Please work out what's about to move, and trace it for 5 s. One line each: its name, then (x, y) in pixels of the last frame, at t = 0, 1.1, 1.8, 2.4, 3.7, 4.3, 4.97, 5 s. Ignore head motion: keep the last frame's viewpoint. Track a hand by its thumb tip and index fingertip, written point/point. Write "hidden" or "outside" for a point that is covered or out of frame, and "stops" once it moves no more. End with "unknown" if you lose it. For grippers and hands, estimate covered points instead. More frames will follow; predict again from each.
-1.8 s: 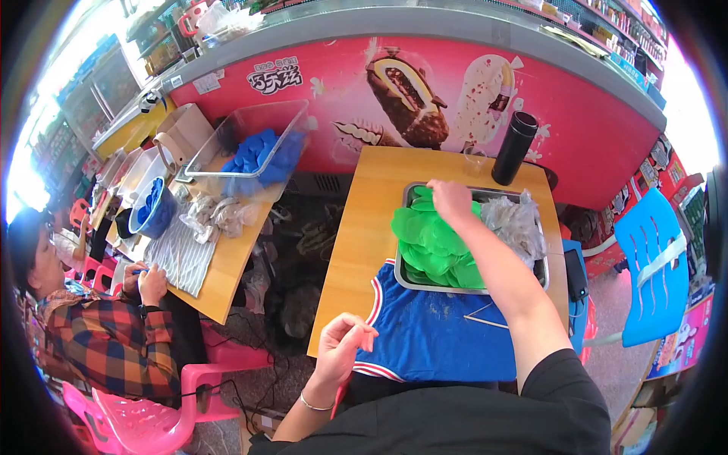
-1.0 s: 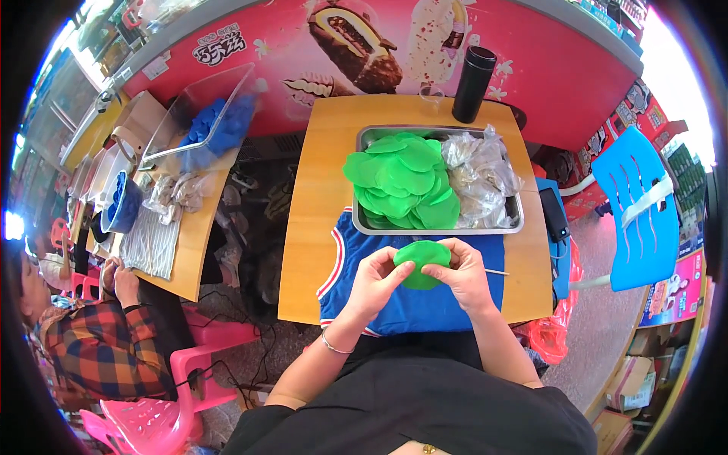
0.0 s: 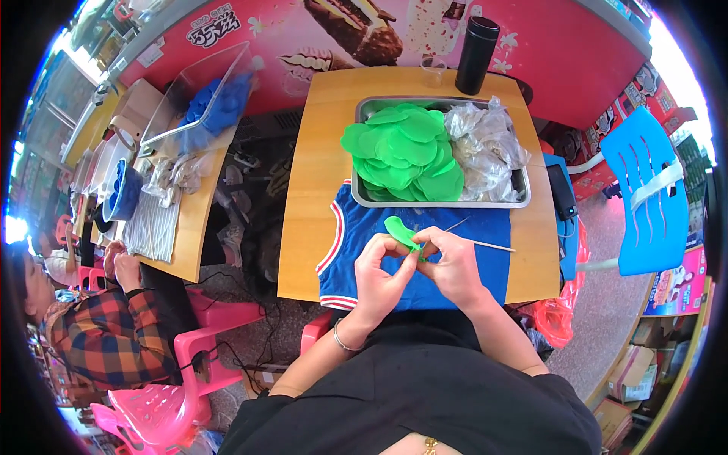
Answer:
green fabric piece: (405, 237) (411, 232) (419, 227) (416, 232) (406, 251) (421, 250) (405, 234) (404, 234)
left hand: (419, 251)/(407, 248) (420, 249)/(414, 246) (414, 242)/(416, 231) (433, 251)/(427, 251) (401, 238)/(406, 244) (411, 245)/(419, 247) (411, 239)/(410, 236) (410, 238)/(410, 235)
right hand: (417, 258)/(420, 237) (418, 258)/(427, 240) (425, 249)/(429, 242) (434, 227)/(431, 220) (424, 247)/(421, 233) (425, 245)/(422, 231) (421, 237)/(425, 235) (421, 237)/(425, 235)

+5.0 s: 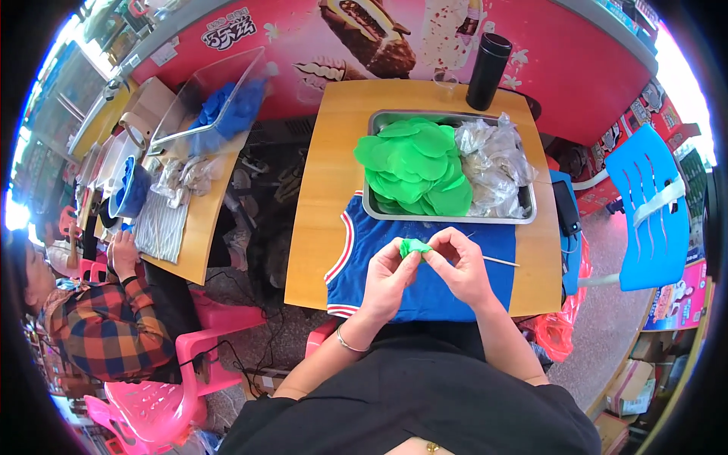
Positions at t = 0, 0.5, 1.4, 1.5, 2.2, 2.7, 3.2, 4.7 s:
green fabric piece: (414, 247) (415, 258) (416, 270) (415, 271) (416, 264) (416, 259) (421, 260) (436, 274)
left hand: (419, 251)/(419, 248) (422, 260)/(421, 259) (414, 268)/(421, 267) (411, 268)/(421, 268) (415, 262)/(407, 251) (409, 253)/(407, 246) (410, 255)/(414, 257) (429, 276)/(424, 273)
right hand: (430, 251)/(434, 249) (430, 266)/(435, 262) (432, 265)/(440, 267) (430, 267)/(438, 270) (429, 269)/(439, 268) (425, 273)/(436, 270) (434, 254)/(445, 248) (444, 241)/(449, 239)

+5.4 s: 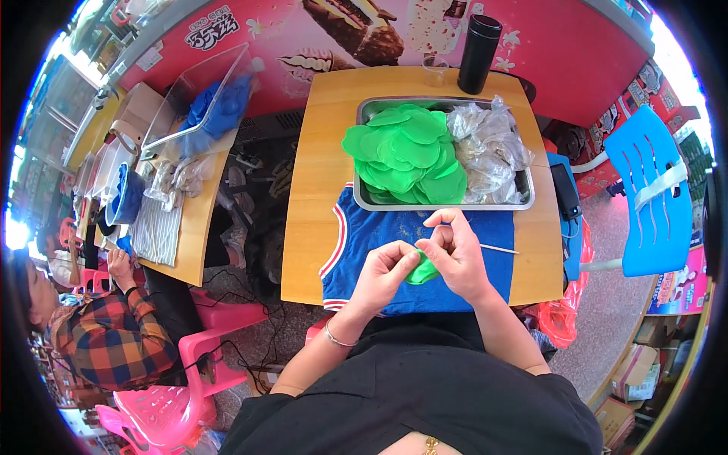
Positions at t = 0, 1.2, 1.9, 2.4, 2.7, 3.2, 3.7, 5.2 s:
green fabric piece: (422, 270) (412, 268) (402, 279) (402, 257) (407, 263) (403, 258) (402, 261) (371, 238)
thin wooden stick: (487, 247) (487, 247) (487, 247) (487, 247) (487, 247) (487, 247) (487, 247) (467, 241)
left hand: (419, 252)/(422, 260) (408, 259)/(403, 261) (406, 257)/(406, 250) (400, 247)/(405, 247) (408, 256)/(407, 248) (415, 261)/(412, 245) (416, 263)/(409, 245) (367, 243)/(373, 233)
right hand: (423, 241)/(434, 223) (427, 270)/(434, 254) (414, 278)/(419, 266) (423, 264)/(425, 258) (418, 277)/(421, 269) (422, 265)/(419, 243) (420, 247)/(427, 246) (486, 244)/(482, 238)

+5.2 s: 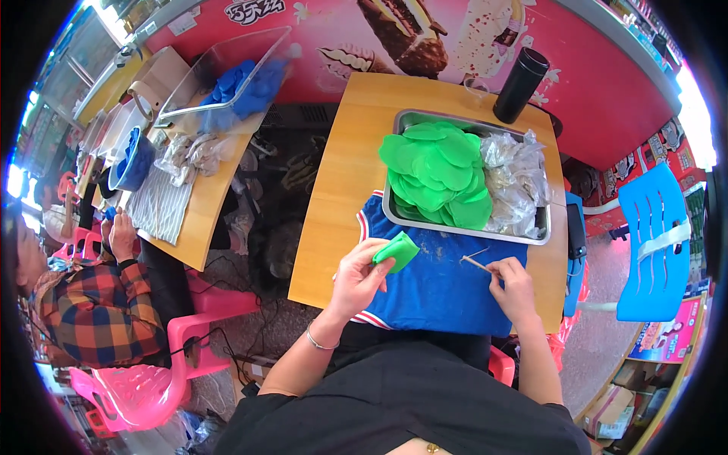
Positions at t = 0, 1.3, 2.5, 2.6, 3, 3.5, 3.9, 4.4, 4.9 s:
green fabric piece: (397, 251) (421, 275) (424, 290) (423, 285) (421, 289) (428, 300) (425, 288) (426, 280) (420, 281)
thin wooden stick: (485, 267) (450, 278) (455, 288) (455, 290) (452, 297) (452, 293) (452, 289) (449, 289) (446, 289)
left hand: (393, 257)/(399, 247) (416, 276)/(419, 270) (429, 294)/(433, 268) (429, 288)/(432, 263) (433, 297)/(434, 277) (434, 303)/(439, 282) (420, 275)/(426, 256) (413, 266)/(418, 258) (413, 266)/(412, 267)
right hand: (499, 272)/(496, 266) (455, 284)/(456, 275) (448, 296)/(443, 290) (448, 294)/(446, 287) (441, 296)/(438, 289) (448, 303)/(444, 299) (451, 292)/(447, 289) stops

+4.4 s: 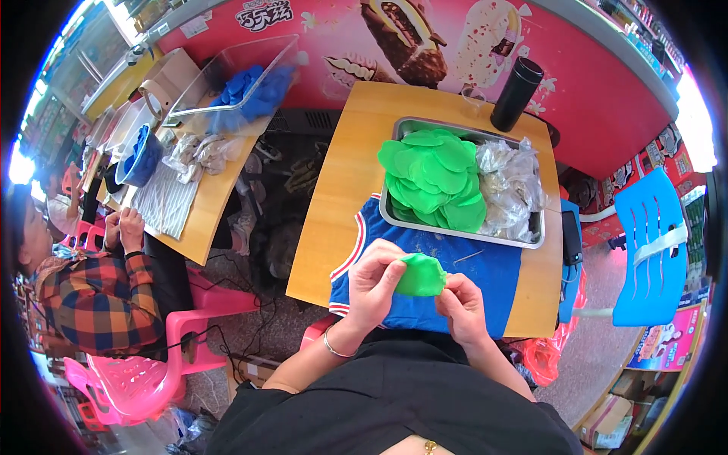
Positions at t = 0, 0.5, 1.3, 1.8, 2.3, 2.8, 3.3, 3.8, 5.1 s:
green fabric piece: (419, 275) (412, 275) (439, 292) (442, 280) (446, 273) (444, 278) (436, 281) (435, 282) (433, 275)
left hand: (406, 261)/(411, 254) (406, 261)/(406, 262) (421, 280)/(435, 261) (423, 274)/(429, 265) (426, 276)/(433, 266) (426, 276)/(433, 264) (431, 274)/(438, 256) (429, 283)/(435, 261) (421, 266)/(429, 247)
right hand: (443, 290)/(441, 286) (440, 291)/(436, 286) (436, 298)/(430, 296) (443, 293)/(436, 288) (447, 290)/(440, 277) (446, 289)/(440, 276) (441, 291)/(434, 280) (440, 290)/(434, 279) (443, 281)/(441, 281)

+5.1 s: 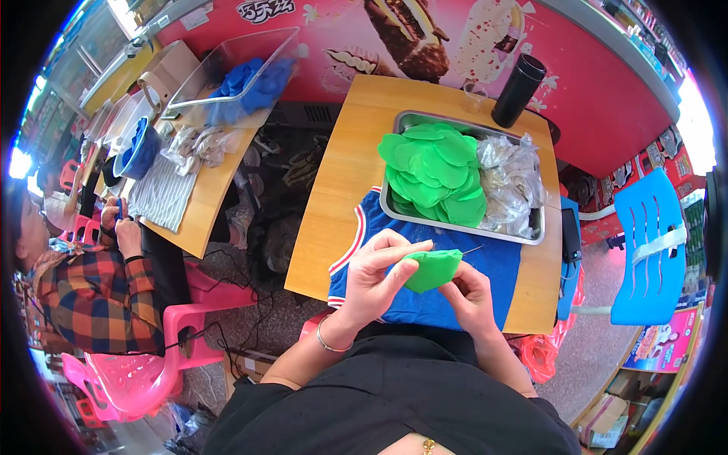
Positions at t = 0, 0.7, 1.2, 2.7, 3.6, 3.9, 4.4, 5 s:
green fabric piece: (432, 270) (430, 258) (427, 273) (422, 262) (410, 264) (402, 259) (387, 260) (373, 295)
thin wooden stick: hidden hidden hidden hidden (441, 267) (435, 272) (466, 266) (472, 277)
left hand: (420, 261)/(429, 241) (414, 261)/(419, 245) (419, 265)/(422, 252) (418, 257)/(420, 251) (410, 254)/(413, 234) (397, 254)/(403, 246) (379, 244)/(383, 243) (377, 271)/(382, 273)
right hand: (442, 276)/(440, 276) (449, 272)/(449, 269) (441, 278)/(443, 279) (444, 272)/(445, 270) (443, 272)/(441, 264) (436, 277)/(433, 271) (479, 271)/(476, 264) (508, 182)/(513, 171)

